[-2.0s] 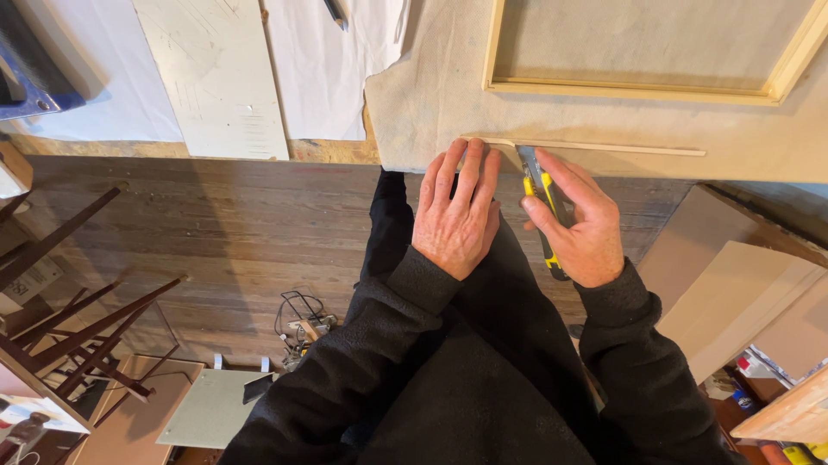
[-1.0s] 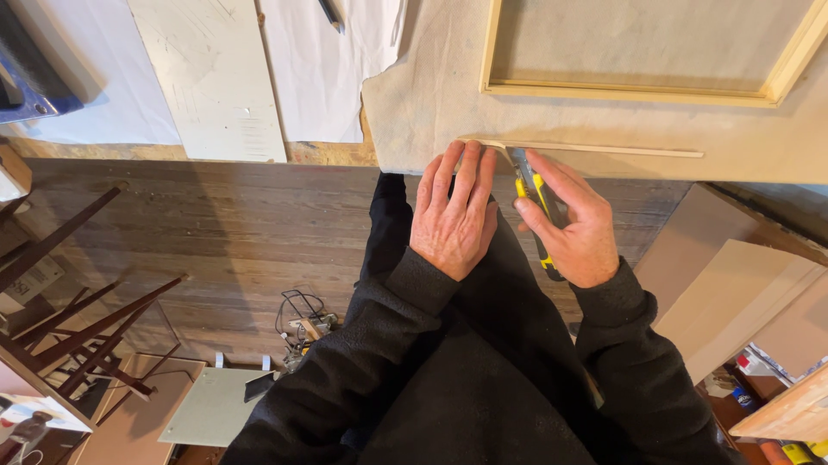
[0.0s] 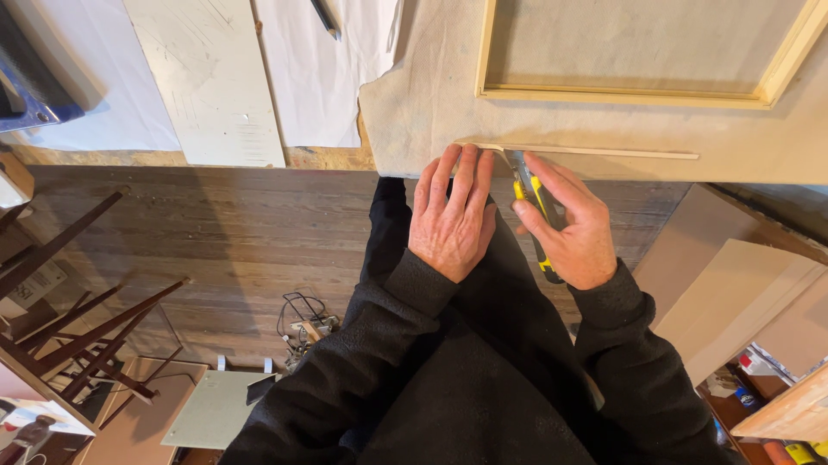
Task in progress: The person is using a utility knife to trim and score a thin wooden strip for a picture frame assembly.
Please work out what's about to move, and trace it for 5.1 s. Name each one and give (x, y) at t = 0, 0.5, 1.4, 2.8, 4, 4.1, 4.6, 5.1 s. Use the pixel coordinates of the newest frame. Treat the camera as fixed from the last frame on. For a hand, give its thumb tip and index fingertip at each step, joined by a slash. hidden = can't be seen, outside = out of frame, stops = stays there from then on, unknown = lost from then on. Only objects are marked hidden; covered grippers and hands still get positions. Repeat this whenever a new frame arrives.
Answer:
yellow and black utility knife: (533, 207) (535, 208) (535, 210) (288, 174) (273, 165) stops
left hand: (490, 196)/(491, 151) (489, 196)/(492, 150) (489, 190)/(497, 147) (270, 177)/(243, 139) (265, 169)/(224, 116) stops
right hand: (518, 207)/(523, 153) (519, 209)/(524, 155) (516, 206)/(525, 153) (277, 171)/(262, 119) (262, 167)/(249, 117) stops

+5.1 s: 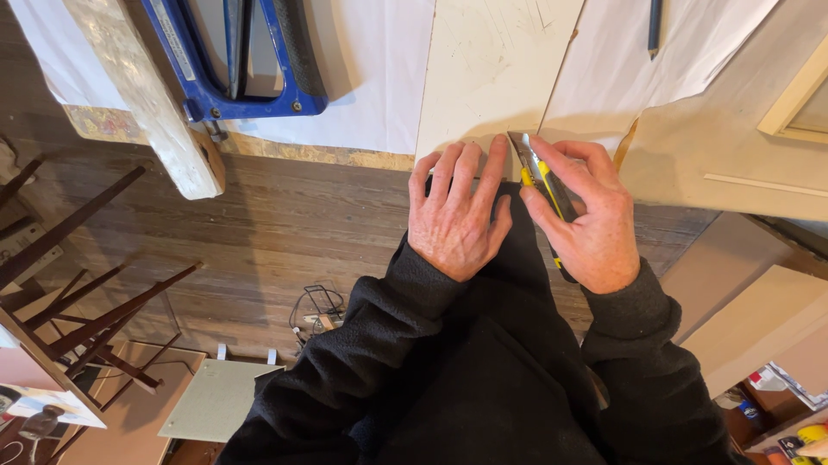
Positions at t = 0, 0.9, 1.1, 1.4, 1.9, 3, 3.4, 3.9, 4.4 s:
yellow and black utility knife: (546, 191) (546, 191) (546, 191) (542, 192) (533, 197) outside outside outside outside
tiny white tape piece: hidden hidden hidden hidden (489, 142) outside outside outside outside
left hand: (506, 191)/(507, 135) (499, 188)/(508, 134) (494, 190)/(506, 137) (485, 186)/(501, 140) (480, 192)/(490, 150) (825, 295)/outside outside outside outside
right hand: (523, 191)/(531, 141) (521, 194)/(526, 140) (519, 196)/(524, 141) (516, 196)/(518, 140) (511, 200)/(512, 150) outside outside outside outside

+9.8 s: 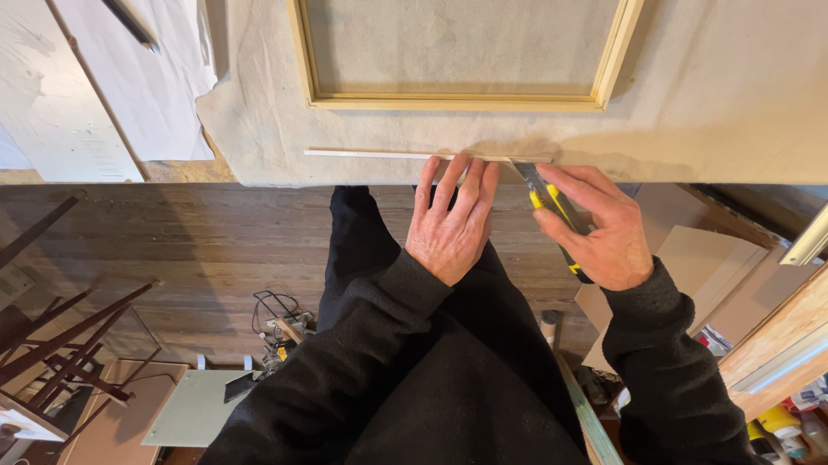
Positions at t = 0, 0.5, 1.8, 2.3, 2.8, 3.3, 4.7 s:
yellow and black utility knife: (554, 209) (555, 215) (538, 210) (539, 203) stops
left hand: (483, 195)/(498, 160) (491, 162)/(495, 148) (468, 186)/(485, 162) (467, 183)/(486, 161) (464, 189)/(486, 161) (467, 196)/(493, 165) (470, 192)/(499, 163)
right hand: (536, 212)/(539, 166) (533, 214)/(545, 165) (508, 177)/(517, 172) (513, 171)/(517, 171) (516, 169)/(522, 173) stops

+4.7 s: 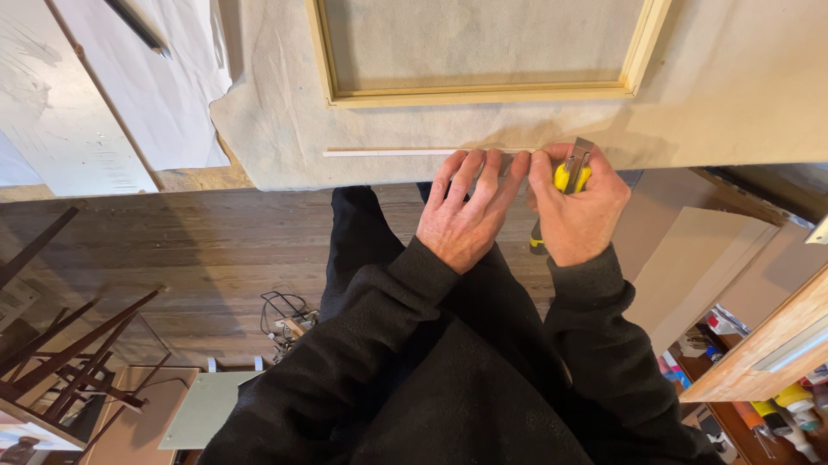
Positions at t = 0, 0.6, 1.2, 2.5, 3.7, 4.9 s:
yellow and black utility knife: (565, 190) (572, 181) (600, 181) (112, 161) (110, 164) (101, 162)
left hand: (496, 185)/(525, 154) (495, 184)/(526, 151) (492, 189)/(523, 153) (116, 175)/(85, 157) (161, 169)/(104, 145) (151, 168)/(104, 148)
right hand: (542, 154)/(546, 159) (536, 150)/(553, 154) (570, 137)/(585, 150) (124, 161)/(55, 132) (129, 157)/(79, 146) (121, 158)/(75, 149)

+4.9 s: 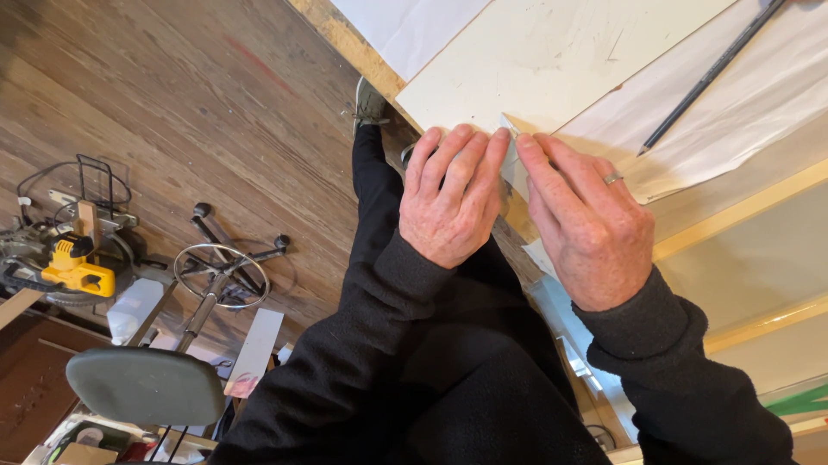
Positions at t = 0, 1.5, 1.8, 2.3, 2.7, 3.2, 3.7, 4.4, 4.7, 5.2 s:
yellow and black utility knife: (515, 161) (555, 241) (547, 240) (543, 250) (544, 247) (544, 245) (547, 246) (549, 258) (575, 313) (625, 389)
tiny white tape piece: hidden hidden hidden hidden hidden hidden hidden (558, 183) (591, 245) (652, 347)
left hand: (490, 167)/(503, 130) (526, 211)/(562, 186) (516, 212)/(567, 188) (510, 216)/(561, 194) (511, 219)/(561, 194) (507, 217)/(556, 186) (505, 215)/(560, 183) (492, 213)/(541, 193) (506, 255)/(537, 234) (608, 358)/(648, 354)
right hand: (540, 181)/(524, 137) (543, 229)/(586, 196) (534, 228)/(576, 198) (537, 235)/(575, 201) (536, 234)/(574, 197) (534, 232)/(570, 196) (533, 234)/(570, 198) (532, 246)/(569, 212) (566, 303)/(609, 272) (624, 378)/(657, 366)

